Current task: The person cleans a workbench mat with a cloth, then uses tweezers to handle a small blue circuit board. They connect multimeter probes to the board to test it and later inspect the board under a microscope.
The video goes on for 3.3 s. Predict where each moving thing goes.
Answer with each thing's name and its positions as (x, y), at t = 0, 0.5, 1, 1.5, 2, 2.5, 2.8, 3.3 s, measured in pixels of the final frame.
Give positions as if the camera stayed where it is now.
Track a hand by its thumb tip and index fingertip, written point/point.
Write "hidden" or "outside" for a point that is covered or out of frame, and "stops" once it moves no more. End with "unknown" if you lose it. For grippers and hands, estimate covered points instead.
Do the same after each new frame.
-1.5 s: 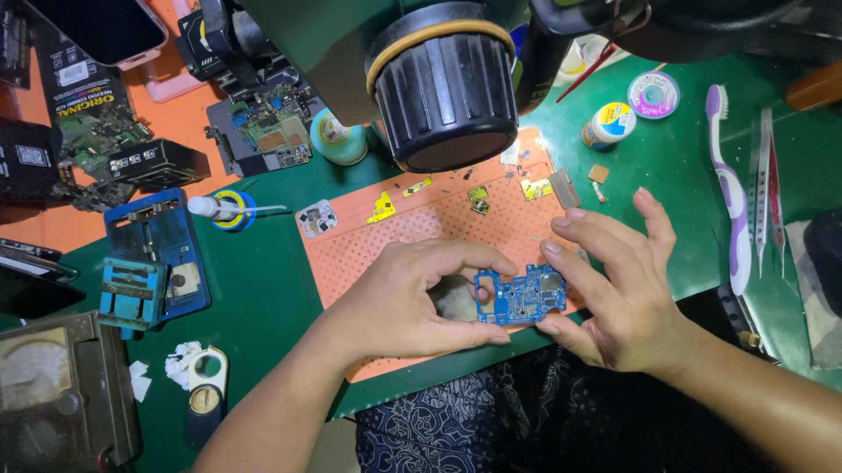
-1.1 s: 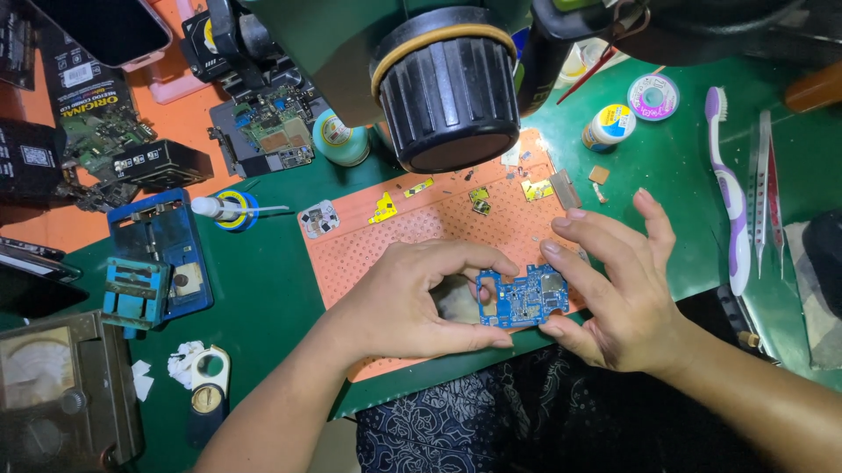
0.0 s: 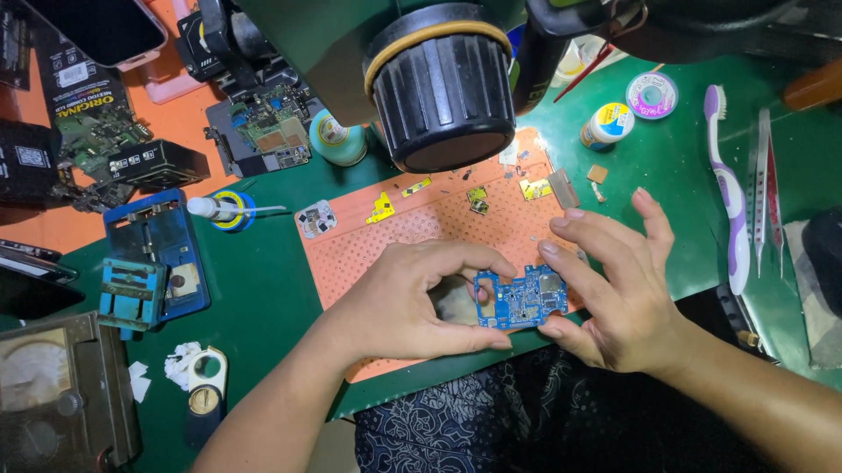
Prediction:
left hand: (504, 347)/(510, 279) (505, 349)/(511, 279) (506, 350)/(511, 280) (505, 342)/(510, 278) (508, 356)/(516, 276) (504, 344)/(513, 275) (505, 342)/(513, 276) (503, 330)/(514, 276)

